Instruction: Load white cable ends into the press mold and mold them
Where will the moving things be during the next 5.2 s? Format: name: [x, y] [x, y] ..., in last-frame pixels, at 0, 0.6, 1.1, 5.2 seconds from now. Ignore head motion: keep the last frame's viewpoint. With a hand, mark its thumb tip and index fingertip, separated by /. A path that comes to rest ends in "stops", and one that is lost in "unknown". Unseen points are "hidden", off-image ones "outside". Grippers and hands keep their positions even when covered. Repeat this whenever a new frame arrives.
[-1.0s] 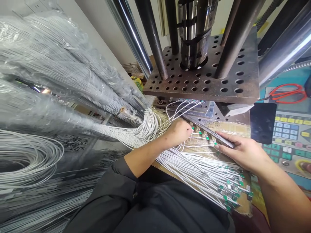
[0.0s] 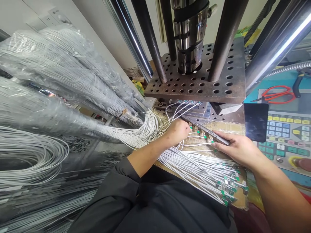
white cables with green ends: [192, 140] [195, 140] [195, 139] [175, 138]
white cables with molded ends: [176, 110] [176, 110] [176, 110] [139, 133]
left hand: [191, 129]/[188, 134] [195, 132]/[193, 135] [188, 124]/[188, 125] [142, 135]/[150, 134]

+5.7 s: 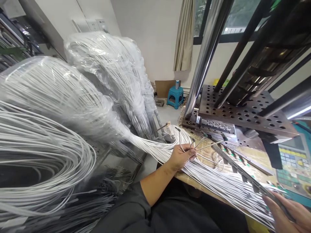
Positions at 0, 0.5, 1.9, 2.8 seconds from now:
metal fixture bar: hidden [242, 174] [213, 160] [209, 155]
white cables with molded ends: [192, 149] [190, 151] [193, 157] [192, 158]
left hand: [196, 151]/[194, 151] [195, 152]/[195, 155] [200, 159]/[199, 164] [201, 161]/[200, 164]

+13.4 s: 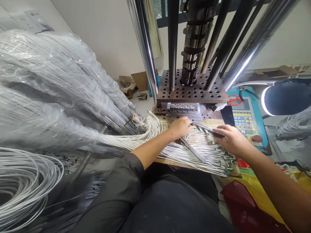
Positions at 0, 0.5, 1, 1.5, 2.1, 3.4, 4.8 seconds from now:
metal fixture bar: [207, 129] [206, 128] [204, 127] [202, 126] [199, 124] [205, 124] hidden
metal fixture bar: [192, 150] [192, 150] [192, 150] [192, 150] [190, 147] [182, 122] hidden
white cables with green ends: [197, 137] [197, 135] [195, 134] [195, 135] [194, 133] [194, 132] [177, 120]
left hand: [193, 126]/[190, 126] [197, 129]/[196, 124] [195, 128]/[194, 122] [192, 127]/[190, 123] [184, 145]/[189, 146] [177, 124]/[178, 125] [177, 104]/[179, 103]
right hand: [215, 138]/[212, 131] [207, 135]/[204, 126] [208, 134]/[204, 127] [207, 133]/[204, 126] [207, 133]/[205, 127] [213, 134]/[212, 126] unknown

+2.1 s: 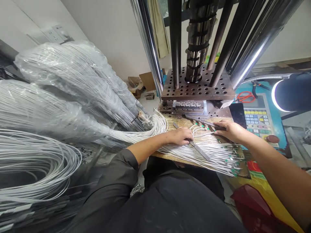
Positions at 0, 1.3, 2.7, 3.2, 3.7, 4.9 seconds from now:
metal fixture bar: [205, 122] [211, 122] hidden hidden hidden hidden
metal fixture bar: [195, 146] [188, 120] hidden hidden hidden hidden
white cables with green ends: [200, 132] [199, 130] [183, 119] [184, 119] [183, 123] [180, 124]
left hand: [189, 143]/[194, 144] [183, 122]/[183, 123] [183, 102]/[185, 101] [183, 102]/[183, 101] [190, 108]/[190, 109] [184, 107]/[185, 108]
right hand: [213, 131]/[212, 125] [219, 132]/[219, 125] unknown

